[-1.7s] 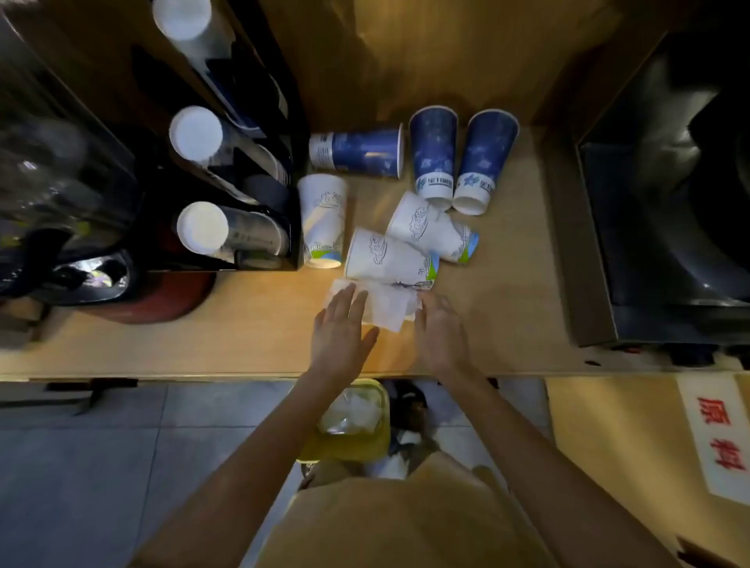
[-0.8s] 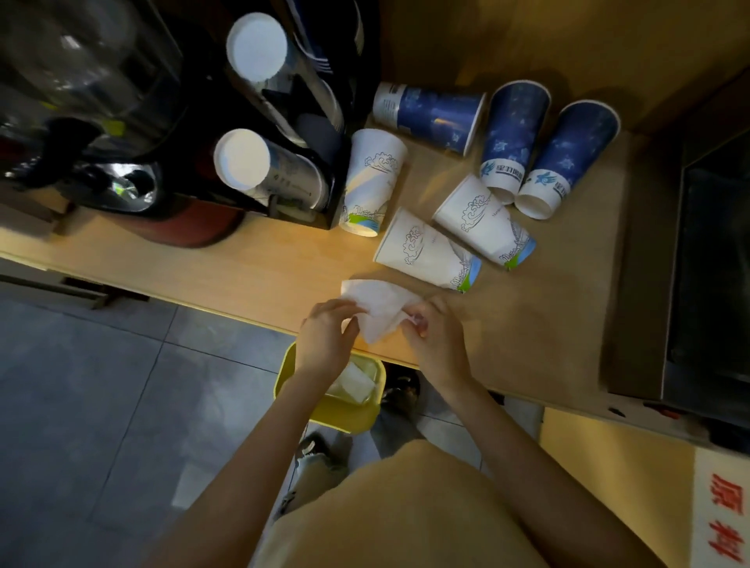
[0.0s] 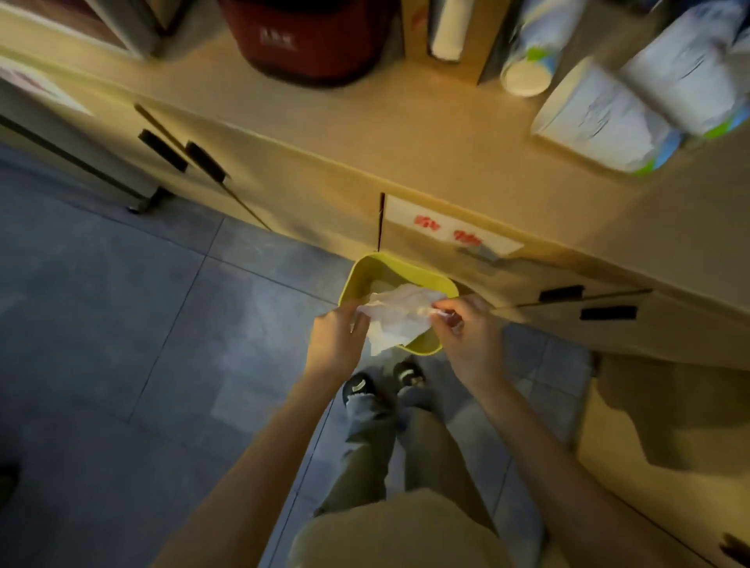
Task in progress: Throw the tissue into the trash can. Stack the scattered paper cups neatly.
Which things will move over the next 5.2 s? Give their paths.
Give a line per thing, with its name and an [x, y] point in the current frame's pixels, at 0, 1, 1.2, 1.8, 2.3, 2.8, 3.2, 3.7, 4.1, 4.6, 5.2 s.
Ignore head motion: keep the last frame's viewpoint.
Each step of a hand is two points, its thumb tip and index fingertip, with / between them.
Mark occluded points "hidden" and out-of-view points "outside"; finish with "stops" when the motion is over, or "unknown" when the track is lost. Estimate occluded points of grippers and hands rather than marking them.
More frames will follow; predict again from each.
white printed paper cup: [604, 119] [604, 119] [604, 119] [604, 119] [604, 119] [604, 119] [604, 119] [656, 97] [680, 70] [682, 81] [651, 94]
white printed paper cup: [691, 73] [691, 73] [691, 73] [691, 73] [691, 73] [691, 73] [691, 73] [682, 74] [709, 92] [727, 102] outside
left hand: [359, 310]/[362, 317] [382, 311]/[377, 309] [379, 309]/[375, 307] [433, 191]/[434, 205] [591, 112]/[609, 66] [573, 121]/[649, 11] [582, 105]/[627, 37] [670, 66]/[701, 28] [663, 94]/[727, 68] [699, 127]/[739, 10] [692, 122]/[693, 23]
right hand: [435, 313]/[435, 307] [408, 316]/[408, 311] [403, 304]/[400, 302] [449, 203]/[441, 214] [679, 102]/[674, 92] [721, 70]/[731, 45] [674, 94]/[715, 40] [667, 107]/[711, 56] [674, 123]/[729, 69] [692, 132]/[746, 87] outside

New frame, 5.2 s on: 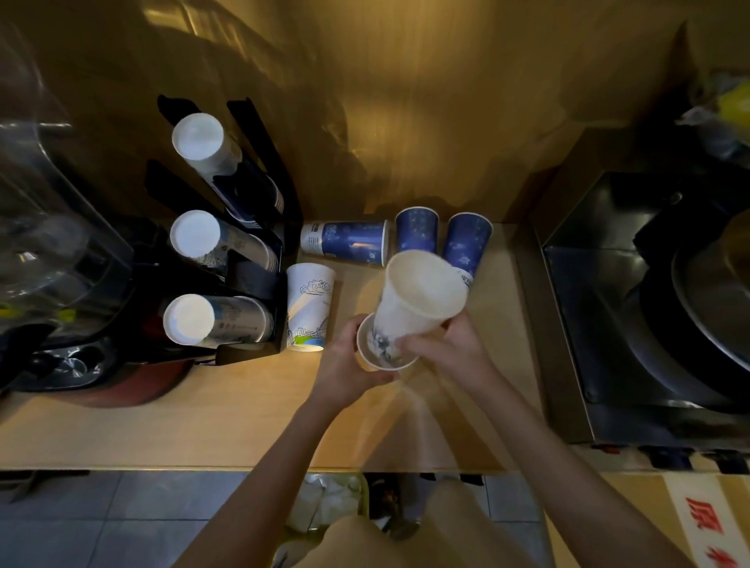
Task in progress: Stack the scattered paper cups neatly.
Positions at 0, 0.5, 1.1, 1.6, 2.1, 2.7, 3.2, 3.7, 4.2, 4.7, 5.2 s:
white printed paper cup: [382, 348] [388, 345] [389, 344] [390, 344] [398, 356] [390, 343] [455, 325] [516, 334] [522, 322] [514, 321] [514, 321]
white printed paper cup: [412, 305] [389, 336] [389, 338] [390, 337] hidden hidden hidden hidden hidden hidden hidden
white printed paper cup: [309, 306] [309, 306] [309, 297] [330, 275] [383, 318] [391, 335] [456, 318] [520, 328] [527, 315] [523, 309] [523, 309]
left hand: [399, 379]/[374, 317] [396, 376]/[372, 320] [328, 312]/[296, 282] [346, 293]/[310, 265] [388, 367]/[367, 304] [397, 374]/[371, 301] [460, 356]/[444, 281] [512, 361]/[512, 290] [530, 349]/[512, 280] [451, 240]/[447, 215] [438, 262]/[401, 221]
right hand: [396, 346]/[419, 289] [371, 377]/[405, 299] [374, 375]/[403, 309] [376, 375]/[402, 311] [367, 376]/[400, 309] [377, 378]/[403, 313] [431, 352]/[475, 292] [489, 353]/[546, 311] [507, 355]/[549, 297] [489, 248]/[499, 230] [449, 252]/[471, 257]

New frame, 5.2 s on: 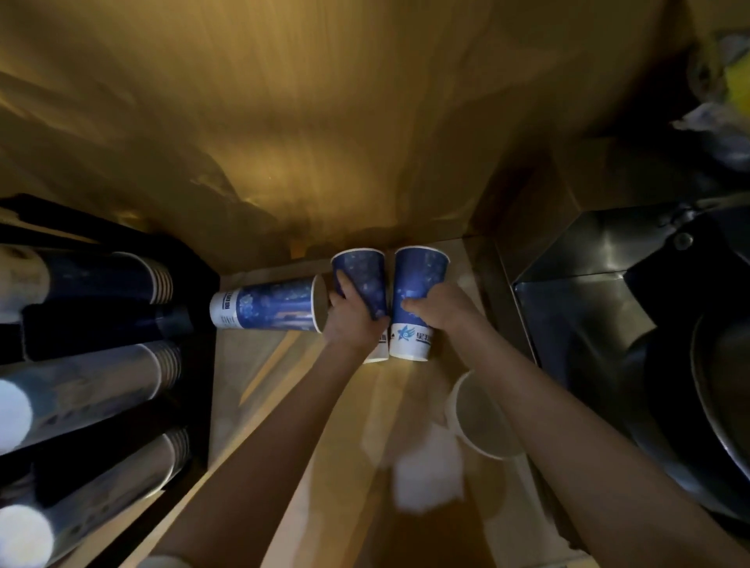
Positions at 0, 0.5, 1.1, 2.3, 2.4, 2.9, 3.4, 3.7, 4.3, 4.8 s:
blue paper cup: [364, 297] [373, 306] [344, 416] [332, 432] [331, 433] [298, 425] [302, 427] [300, 425] [298, 426] [285, 446]
blue paper cup: [416, 301] [427, 302] [371, 292] [326, 432] [333, 418] [299, 411] [304, 414] [300, 411] [299, 413] hidden
blue paper cup: [272, 306] [272, 306] [272, 306] [272, 306] [272, 306] [272, 306] [272, 310] [284, 305] [255, 384] [287, 414]
left hand: [388, 316]/[335, 269] [395, 340]/[347, 283] [355, 467]/[318, 408] [352, 476]/[311, 419] [350, 480]/[310, 422] [317, 467]/[271, 420] [318, 468]/[276, 423] [319, 467]/[273, 419] [319, 468]/[269, 414] [322, 460]/[264, 410]
right hand: [400, 302]/[429, 297] [404, 315]/[419, 307] [349, 318]/[383, 277] [307, 475]/[332, 405] [308, 427]/[336, 413] [295, 301]/[317, 322] [301, 289]/[301, 304] [293, 282]/[320, 290] [243, 376]/[277, 265] [257, 509]/[276, 388]

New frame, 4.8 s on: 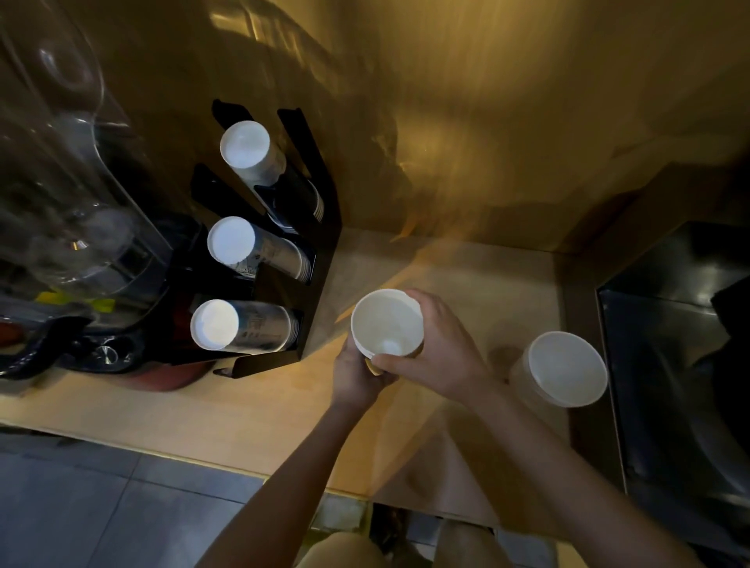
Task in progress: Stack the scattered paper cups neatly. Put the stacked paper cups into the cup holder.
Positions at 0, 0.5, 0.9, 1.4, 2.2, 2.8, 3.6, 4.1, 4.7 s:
white printed paper cup: [550, 376] [550, 376] [550, 376] [550, 376] [550, 376] [550, 376] [550, 376] [558, 386] [482, 318]
white printed paper cup: [565, 369] [565, 369] [565, 369] [565, 369] [565, 369] [565, 369] [567, 370] [568, 371] [485, 306]
blue paper cup: [384, 342] [386, 336] [360, 265] [198, 142] [238, 132] [259, 153] [260, 165] stops
blue paper cup: [388, 323] [392, 307] hidden hidden hidden hidden hidden hidden hidden
left hand: [399, 373]/[365, 321] [400, 377]/[372, 324] [337, 341]/[286, 275] [140, 139]/[28, 0] [233, 130]/[186, 40] [266, 156]/[228, 92] [472, 290]/[480, 210] [519, 390]/[511, 361] [431, 277]/[464, 341]
right hand: [372, 359]/[400, 287] [374, 339]/[403, 280] [431, 200]/[406, 213] [249, 202]/[290, 123] [259, 173]/[272, 140] [267, 157]/[275, 141] [525, 295]/[542, 260] [592, 381]/[600, 372] [524, 306]/[523, 278]

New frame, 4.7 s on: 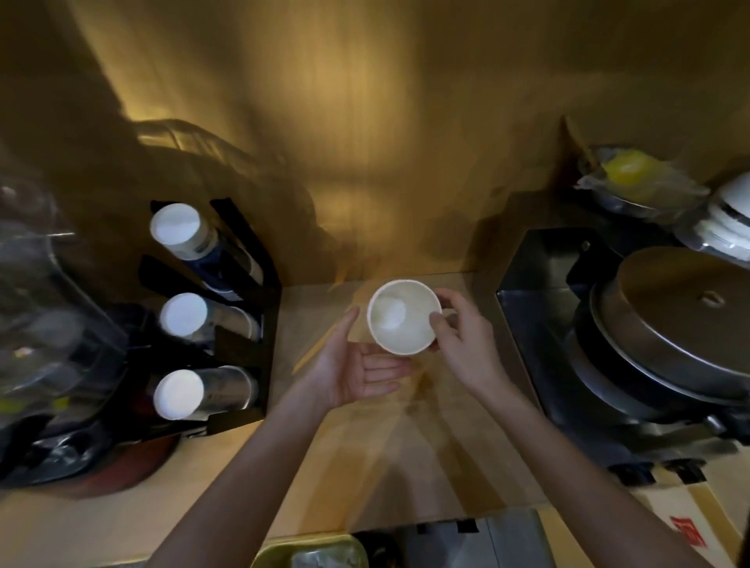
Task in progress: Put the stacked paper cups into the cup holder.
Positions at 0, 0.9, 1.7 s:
white printed paper cup: [403, 324] [115, 376] [122, 406]
left hand: [362, 306]/[401, 352] [147, 424]/[110, 329] [158, 416]/[132, 357]
right hand: [434, 311]/[428, 290] [129, 429]/[154, 341] [156, 414]/[160, 353]

